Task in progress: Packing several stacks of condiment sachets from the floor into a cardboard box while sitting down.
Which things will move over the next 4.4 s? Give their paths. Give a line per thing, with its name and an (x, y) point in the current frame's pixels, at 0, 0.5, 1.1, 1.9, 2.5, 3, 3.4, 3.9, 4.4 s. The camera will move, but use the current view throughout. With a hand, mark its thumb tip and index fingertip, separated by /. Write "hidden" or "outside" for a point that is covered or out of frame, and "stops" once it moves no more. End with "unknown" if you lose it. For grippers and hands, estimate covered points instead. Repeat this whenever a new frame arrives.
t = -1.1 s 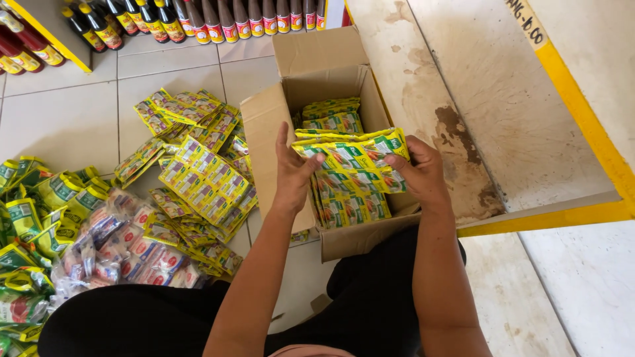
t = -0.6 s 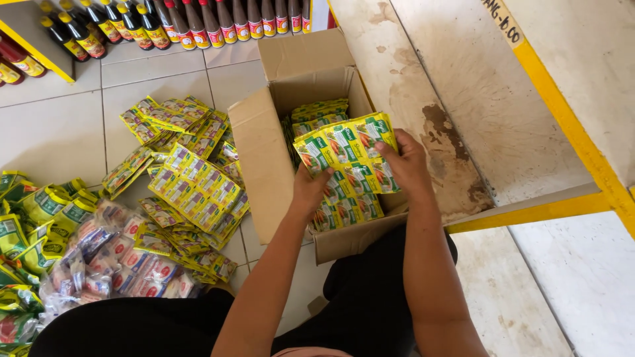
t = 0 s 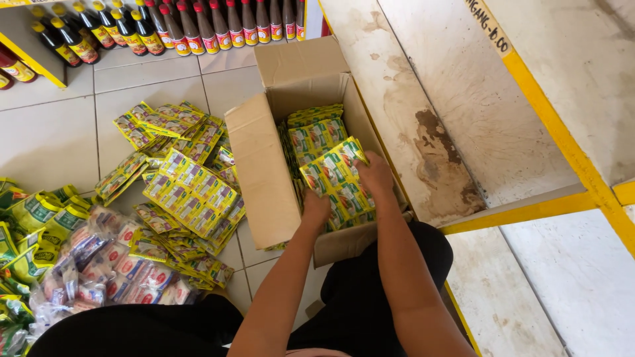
stack of yellow-green sachets: (337, 178) (348, 188) (351, 195) (349, 200) (347, 196) (346, 194) (342, 193) (345, 188) (354, 202)
left hand: (327, 194)/(317, 189) (337, 205)/(316, 189) (348, 212)/(315, 190) (345, 214)/(317, 188) (348, 213)/(317, 191) (353, 210)/(325, 191) (355, 215)/(331, 203) (351, 211)/(347, 207) (279, 225)/(278, 208)
right hand: (355, 160)/(361, 157) (361, 171)/(367, 170) (368, 185)/(369, 178) (369, 192)/(372, 186) (367, 192)/(374, 183) (363, 194)/(373, 178) (358, 197)/(358, 181) (350, 205)/(362, 186) (311, 184)/(309, 175)

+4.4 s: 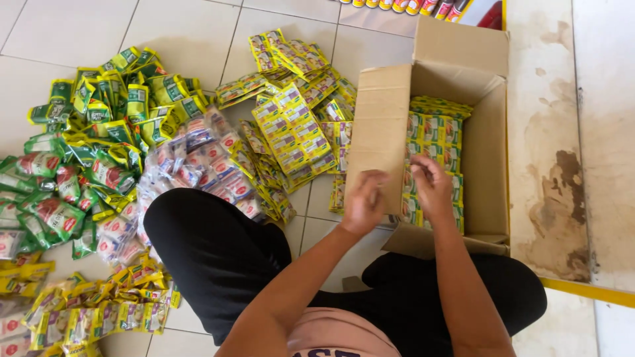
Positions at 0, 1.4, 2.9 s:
stack of yellow-purple sachets: (291, 127) (282, 133) (369, 169)
left hand: (378, 192)/(388, 177) (298, 181)/(294, 187) (320, 167)/(318, 163)
right hand: (412, 168)/(414, 159) (311, 178)/(295, 158) (404, 150)/(374, 139)

